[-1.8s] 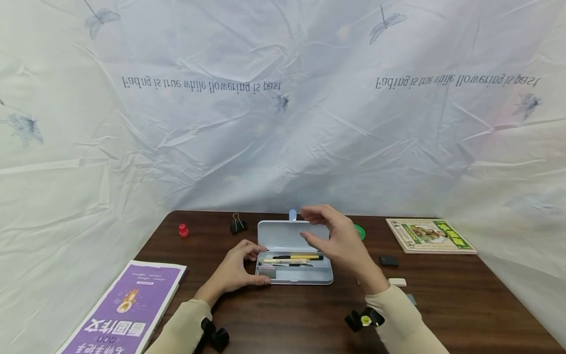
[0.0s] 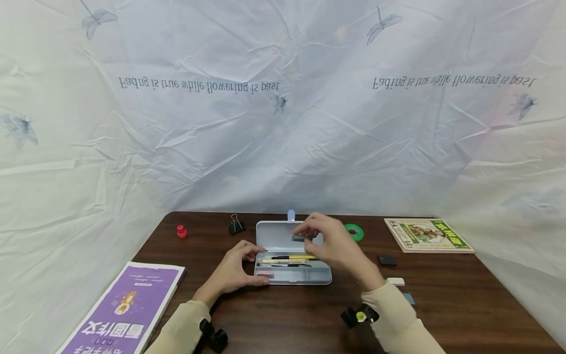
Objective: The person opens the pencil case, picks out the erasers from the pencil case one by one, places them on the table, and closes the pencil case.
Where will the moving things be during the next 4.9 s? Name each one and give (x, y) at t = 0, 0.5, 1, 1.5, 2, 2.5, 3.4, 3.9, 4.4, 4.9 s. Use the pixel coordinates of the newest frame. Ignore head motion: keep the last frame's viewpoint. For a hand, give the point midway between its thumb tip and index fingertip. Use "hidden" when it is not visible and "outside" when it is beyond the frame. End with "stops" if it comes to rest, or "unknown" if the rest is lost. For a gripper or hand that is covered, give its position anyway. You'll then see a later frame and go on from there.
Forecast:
gray eraser: (299, 238) (345, 234) (373, 260) (371, 291) (371, 297) stops
pinkish-purple eraser: (265, 273) (265, 273) (265, 273) (265, 273) (265, 273) (265, 273) (265, 273) (265, 273) (265, 273) (275, 260)
right hand: (301, 241) (351, 239) (375, 266) (372, 295) (372, 304) (361, 265) (294, 226) (270, 243) (264, 275) (263, 277)

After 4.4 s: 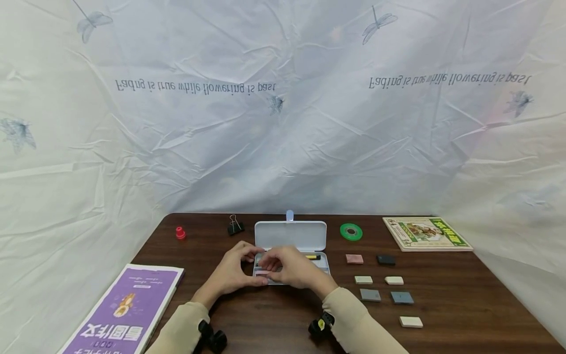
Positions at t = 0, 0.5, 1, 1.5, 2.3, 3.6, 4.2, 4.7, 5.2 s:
pinkish-purple eraser: (263, 273) (272, 260) (283, 245) (327, 234) (372, 277) (376, 319) stops
right hand: (263, 275) (262, 278) (283, 248) (331, 238) (377, 284) (377, 300) (346, 241) (325, 245) (317, 261)

